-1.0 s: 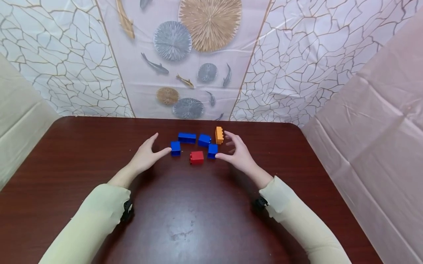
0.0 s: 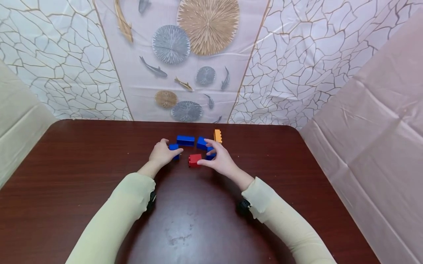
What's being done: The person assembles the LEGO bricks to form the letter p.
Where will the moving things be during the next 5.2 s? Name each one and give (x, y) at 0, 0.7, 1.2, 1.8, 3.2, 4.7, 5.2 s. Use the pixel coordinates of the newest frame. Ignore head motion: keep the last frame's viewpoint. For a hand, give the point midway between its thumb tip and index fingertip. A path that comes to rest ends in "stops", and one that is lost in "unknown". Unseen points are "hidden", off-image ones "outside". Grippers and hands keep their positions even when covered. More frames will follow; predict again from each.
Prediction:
blue square LEGO brick: (174, 151) (168, 151) (165, 154) (164, 157) (162, 158) (190, 177) (192, 178)
red square LEGO brick: (195, 161) (195, 161) (195, 161) (194, 159) (199, 157) (211, 156) (211, 155)
left hand: (179, 145) (173, 148) (169, 151) (168, 155) (167, 157) (194, 176) (196, 178)
right hand: (205, 150) (202, 151) (199, 154) (194, 158) (202, 159) (214, 157) (213, 155)

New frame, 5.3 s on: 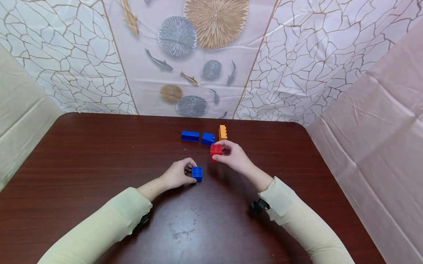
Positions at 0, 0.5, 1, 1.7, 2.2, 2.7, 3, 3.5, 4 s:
red square LEGO brick: (216, 152) (211, 151) (204, 155) (200, 164) stops
right hand: (217, 150) (212, 150) (205, 154) (201, 163) (200, 164) (200, 165) (200, 167) (200, 168) (198, 165)

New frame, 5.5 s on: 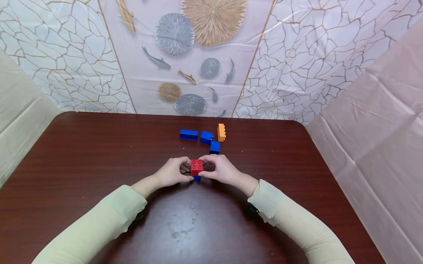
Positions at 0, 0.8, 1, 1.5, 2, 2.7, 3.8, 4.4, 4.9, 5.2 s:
orange rectangular LEGO brick: (221, 132) (221, 132) (221, 132) (221, 132) (221, 132) (219, 132) (237, 130) (227, 136) (215, 144) (208, 150)
right hand: (202, 167) (202, 168) (202, 168) (218, 148) (230, 128) (227, 136) (239, 126) (226, 133) (212, 143) (205, 150)

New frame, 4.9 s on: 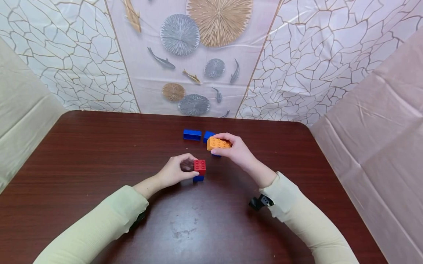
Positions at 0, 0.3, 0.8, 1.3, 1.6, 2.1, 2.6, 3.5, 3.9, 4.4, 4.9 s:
orange rectangular LEGO brick: (219, 144) (212, 151) (207, 158) (205, 161) (205, 162) stops
right hand: (216, 143) (209, 150) (204, 158) (202, 161) (202, 163) (200, 162) (203, 162) (210, 164) (212, 165) (217, 166) (230, 144)

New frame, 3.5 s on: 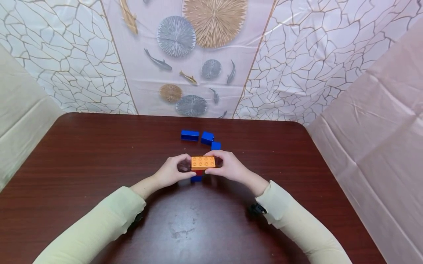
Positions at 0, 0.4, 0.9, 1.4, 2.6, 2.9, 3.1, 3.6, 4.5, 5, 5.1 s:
blue square LEGO brick: (216, 147) (216, 147) (216, 147) (216, 147) (216, 148) (219, 149) (222, 147) (222, 146) (205, 148) (201, 153) (201, 153)
right hand: (208, 164) (209, 165) (215, 165) (228, 144) (222, 147) (222, 146) (223, 145) (223, 144) (206, 147) (202, 152) (202, 153)

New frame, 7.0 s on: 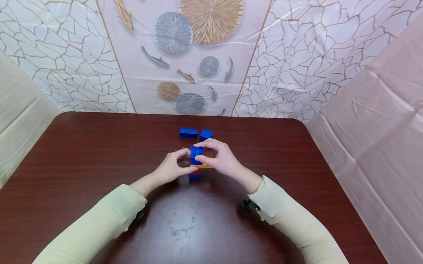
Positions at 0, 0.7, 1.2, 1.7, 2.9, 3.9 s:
right hand: (199, 152) (199, 153) (203, 153) (203, 153) (218, 132) (217, 134)

